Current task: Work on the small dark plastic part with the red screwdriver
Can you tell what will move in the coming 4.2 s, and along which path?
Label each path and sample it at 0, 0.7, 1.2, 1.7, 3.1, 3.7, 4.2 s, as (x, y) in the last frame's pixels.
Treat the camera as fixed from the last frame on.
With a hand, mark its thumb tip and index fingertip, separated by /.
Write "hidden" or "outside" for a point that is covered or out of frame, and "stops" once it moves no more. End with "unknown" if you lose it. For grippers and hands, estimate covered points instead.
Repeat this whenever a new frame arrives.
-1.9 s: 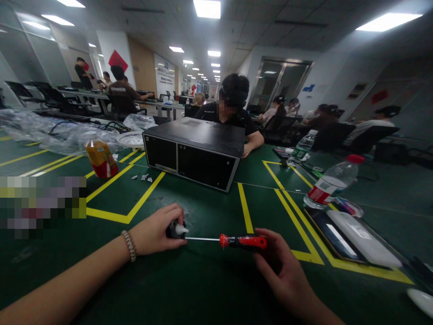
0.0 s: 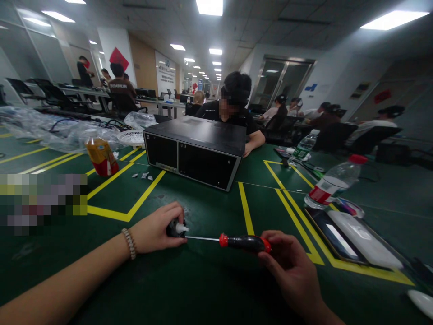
right hand: (262, 250)/(267, 242) (263, 251)/(262, 247) (263, 251)/(267, 241) (268, 257)/(264, 240) (265, 249)/(262, 252) (266, 250)/(259, 236) (262, 247)/(258, 252)

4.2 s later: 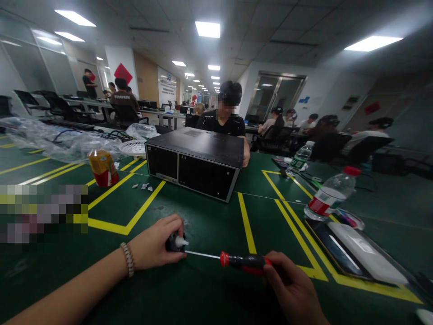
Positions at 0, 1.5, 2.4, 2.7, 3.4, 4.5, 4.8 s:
right hand: (262, 262)/(259, 267) (264, 262)/(263, 275) (261, 270)/(258, 252) (261, 264)/(259, 270) (262, 267)/(259, 249) (261, 266)/(256, 251) (259, 263)/(254, 262)

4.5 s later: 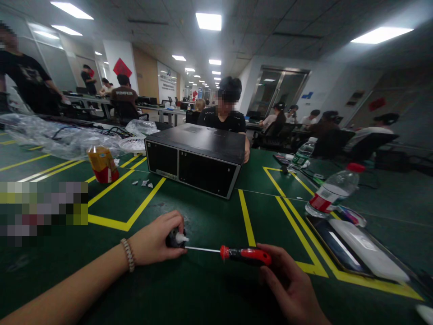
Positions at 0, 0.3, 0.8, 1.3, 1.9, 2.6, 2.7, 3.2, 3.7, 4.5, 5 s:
right hand: (262, 262)/(257, 247) (260, 259)/(255, 257) (261, 265)/(257, 246) (260, 255)/(254, 246) (260, 257)/(255, 251) (260, 258)/(257, 240) (261, 259)/(258, 240) (261, 259)/(262, 241) (262, 254)/(258, 250) (262, 251)/(260, 250) (262, 251)/(260, 238)

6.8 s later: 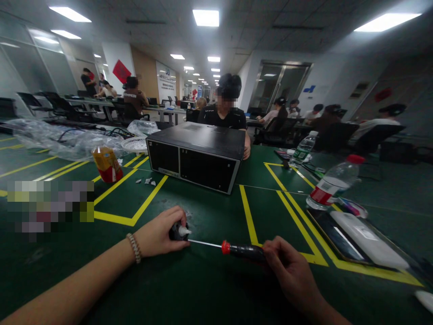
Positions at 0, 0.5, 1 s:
right hand: (264, 245)/(268, 260) (266, 243)/(261, 245) (266, 245)/(262, 244)

